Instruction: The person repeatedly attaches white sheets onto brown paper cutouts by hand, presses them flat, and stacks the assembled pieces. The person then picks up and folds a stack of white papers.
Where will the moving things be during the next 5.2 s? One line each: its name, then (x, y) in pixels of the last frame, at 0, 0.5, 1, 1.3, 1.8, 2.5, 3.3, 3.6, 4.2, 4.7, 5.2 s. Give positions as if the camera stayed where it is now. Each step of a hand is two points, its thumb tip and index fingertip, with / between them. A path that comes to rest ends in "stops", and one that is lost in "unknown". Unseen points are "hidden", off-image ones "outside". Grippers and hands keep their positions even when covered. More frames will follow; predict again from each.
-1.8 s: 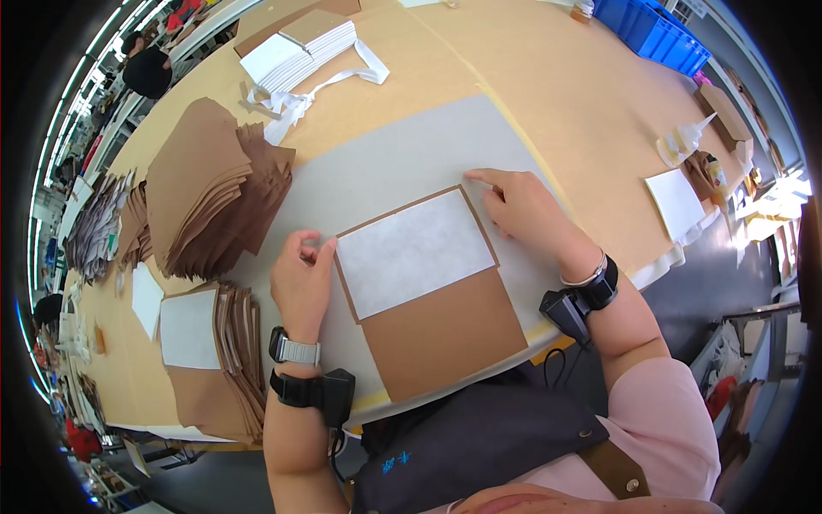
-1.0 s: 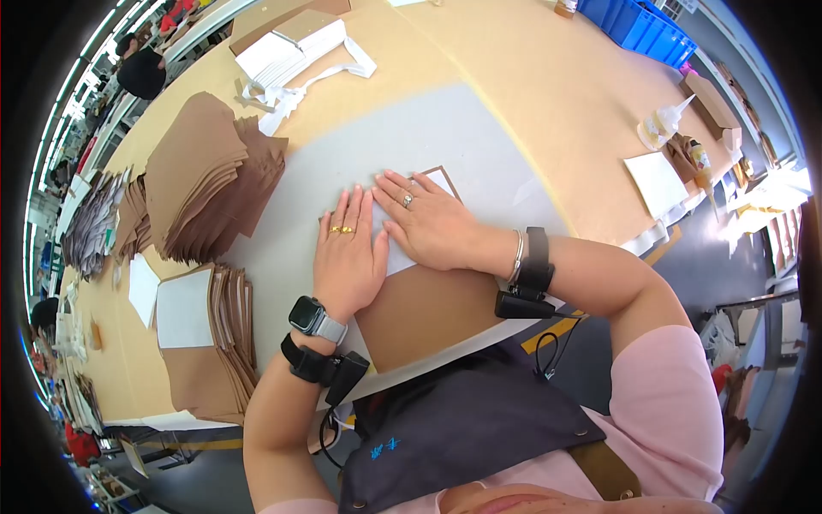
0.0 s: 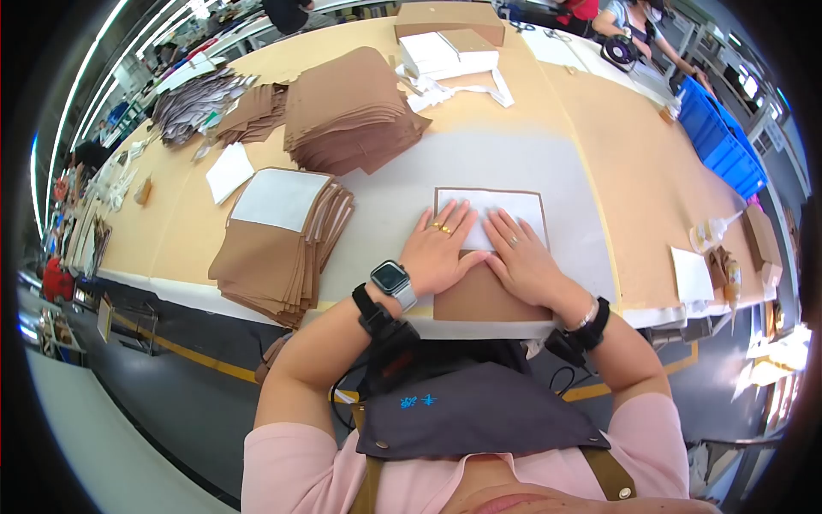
brown cutout with attached white sheet: (491, 252) (484, 260) (439, 281) (283, 228) (270, 219) (268, 230) (279, 229) stops
stack of white papers: (692, 275) (692, 275) (692, 275) (692, 275) (692, 275) (692, 275) (692, 275) (692, 275) (708, 274) (560, 237) (514, 227)
left hand: (478, 249)/(466, 208) (412, 265)/(406, 241) (413, 266)/(412, 249) (263, 215)/(266, 192) (231, 203)/(234, 204) (227, 247)/(222, 229) (366, 121)/(368, 101) (481, 153)/(492, 138) (484, 200)/(505, 183) (537, 239)/(534, 237) (486, 220)/(487, 210)
right hand: (486, 260)/(486, 221) (481, 327)/(469, 296) (448, 356)/(432, 319) (494, 298)/(496, 254) (499, 284)/(494, 259) (500, 283)/(496, 256) (595, 284)/(602, 265) (659, 288)/(671, 280) (698, 291)/(705, 279) (533, 284)/(536, 260) (567, 286)/(559, 259)

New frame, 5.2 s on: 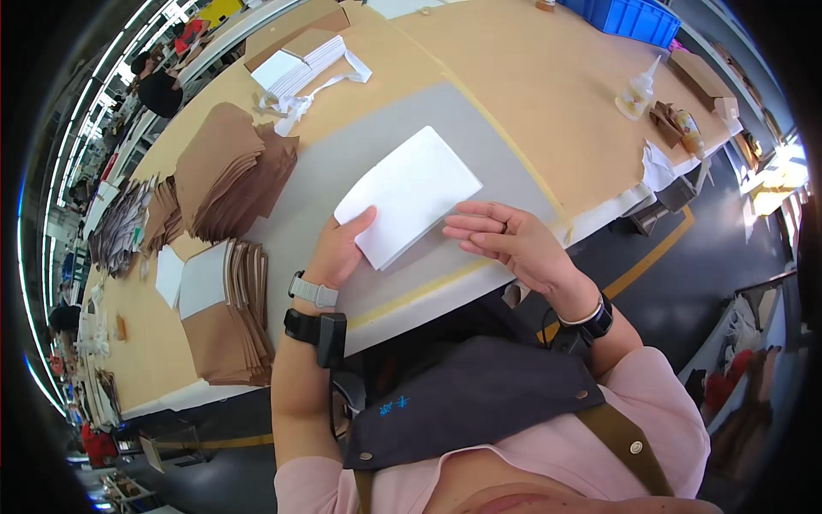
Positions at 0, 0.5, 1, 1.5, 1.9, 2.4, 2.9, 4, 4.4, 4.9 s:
stack of white papers: (408, 197) (408, 192) (393, 182) (392, 184) (393, 188) (394, 197) (398, 205) (402, 225) stops
left hand: (372, 206)/(376, 194) (372, 206)/(374, 186) (366, 202)/(369, 183) (360, 202)/(367, 187) (362, 206)/(365, 188) (361, 213)/(362, 194) (364, 218)/(363, 200) (365, 228)/(367, 220) stops
right hand: (477, 232)/(459, 207) (549, 273)/(537, 254) (633, 311)/(625, 292) (633, 275)/(625, 251) (624, 264)/(615, 232) (636, 249)/(628, 253) (659, 244)/(644, 250) (606, 198)/(596, 185) (642, 239)/(653, 178) (647, 192)/(636, 177)

